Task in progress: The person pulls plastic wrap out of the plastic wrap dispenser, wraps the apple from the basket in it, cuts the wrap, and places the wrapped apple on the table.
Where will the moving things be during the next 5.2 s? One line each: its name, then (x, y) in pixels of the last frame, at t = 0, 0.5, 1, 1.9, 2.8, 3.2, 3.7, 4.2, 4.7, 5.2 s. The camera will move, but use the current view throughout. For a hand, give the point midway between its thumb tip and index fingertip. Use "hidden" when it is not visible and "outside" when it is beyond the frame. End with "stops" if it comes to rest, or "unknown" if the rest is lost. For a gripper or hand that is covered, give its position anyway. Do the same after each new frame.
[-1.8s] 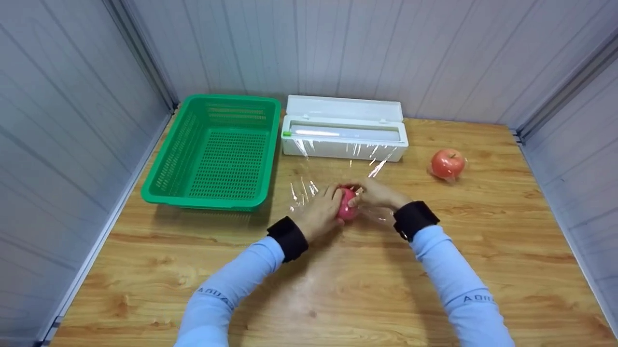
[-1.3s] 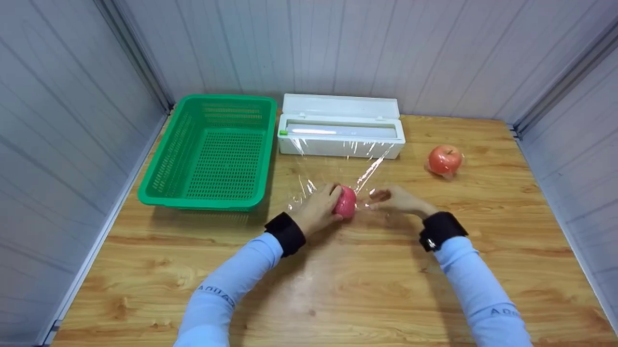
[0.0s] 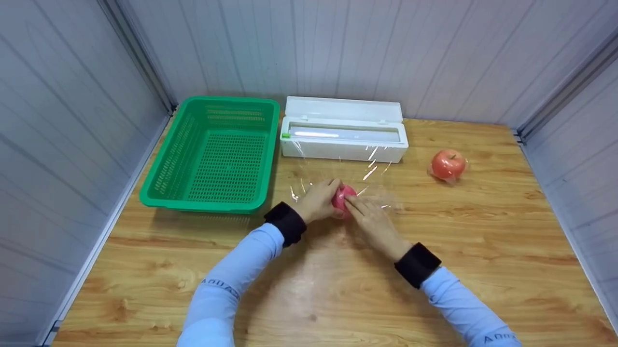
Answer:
pink-red apple: (344, 199) (338, 193) (340, 187) (341, 180) (348, 178) (348, 176) (345, 175) (346, 169) (344, 164) (343, 161)
clear plastic wrap sheet: (340, 175) (342, 171) (343, 168) (343, 165) (346, 164) (346, 164) (345, 163) (346, 160) stops
left hand: (341, 200) (338, 185) (339, 177) (337, 181) (338, 181) (340, 176) (342, 172) (340, 167) (337, 162) (337, 161)
right hand: (349, 208) (342, 195) (338, 187) (339, 180) (339, 177) (343, 171) (342, 172) (344, 168) (343, 165) (343, 161)

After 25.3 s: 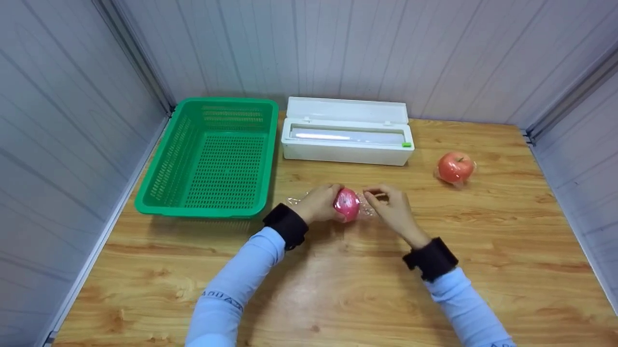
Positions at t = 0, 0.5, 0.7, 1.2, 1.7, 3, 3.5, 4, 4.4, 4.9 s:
pink-red apple: (347, 204) (357, 195) (361, 197) (363, 209) (372, 200) (384, 193) (391, 194) (392, 191) (395, 189) (386, 191)
clear plastic wrap sheet: (348, 204) (362, 193) (365, 195) (364, 207) (372, 200) (384, 192) (388, 193) (390, 191) (392, 190) (384, 191)
left hand: (342, 201) (353, 194) (356, 196) (347, 188) (345, 181) (328, 197) (321, 189) (331, 205) (328, 212) (328, 199)
right hand: (359, 195) (359, 202) (362, 197) (365, 202) (375, 194) (385, 191) (391, 191) (393, 189) (396, 188) (390, 187)

